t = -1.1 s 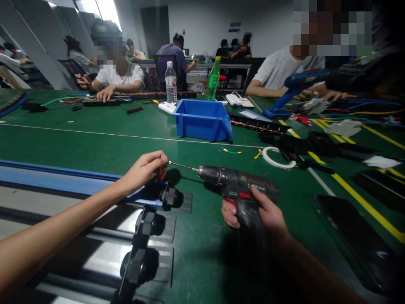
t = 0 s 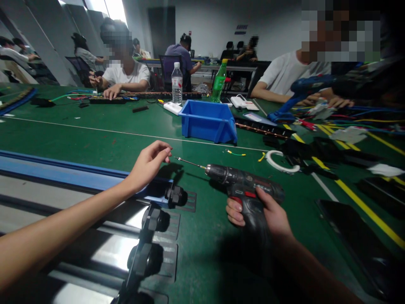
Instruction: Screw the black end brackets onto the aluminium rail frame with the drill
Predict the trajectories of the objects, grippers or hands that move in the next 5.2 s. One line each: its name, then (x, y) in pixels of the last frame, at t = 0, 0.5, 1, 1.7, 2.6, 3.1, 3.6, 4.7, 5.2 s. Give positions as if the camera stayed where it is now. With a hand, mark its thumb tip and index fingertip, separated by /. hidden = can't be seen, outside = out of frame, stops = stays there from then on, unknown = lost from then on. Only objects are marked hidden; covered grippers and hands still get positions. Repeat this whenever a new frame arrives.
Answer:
black cordless drill: (249, 193) (253, 192) (263, 206) (259, 209) (255, 209) stops
small silver screw: (178, 159) (185, 157) (186, 171) (182, 184) (179, 185) (178, 185) (180, 185) hidden hidden
left hand: (171, 149)/(173, 151) (174, 148)/(171, 154) (175, 190)/(162, 199) (178, 195)/(165, 202) (177, 196)/(164, 200) (179, 201)/(162, 194) (175, 206)/(178, 181) stops
right hand: (254, 187)/(244, 203) (253, 186)/(243, 197) (265, 204)/(256, 220) (264, 209)/(256, 230) (257, 214)/(250, 224) (255, 214)/(250, 224) (254, 216)/(251, 229) stops

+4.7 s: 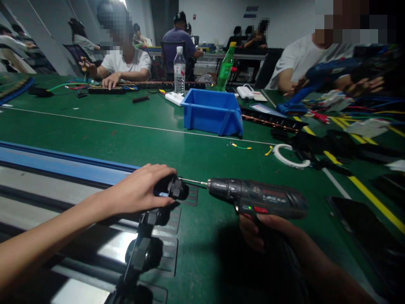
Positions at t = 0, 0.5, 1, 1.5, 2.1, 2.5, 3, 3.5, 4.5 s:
right hand: (258, 216)/(254, 232) (258, 215)/(253, 229) (258, 215)/(251, 221) unknown

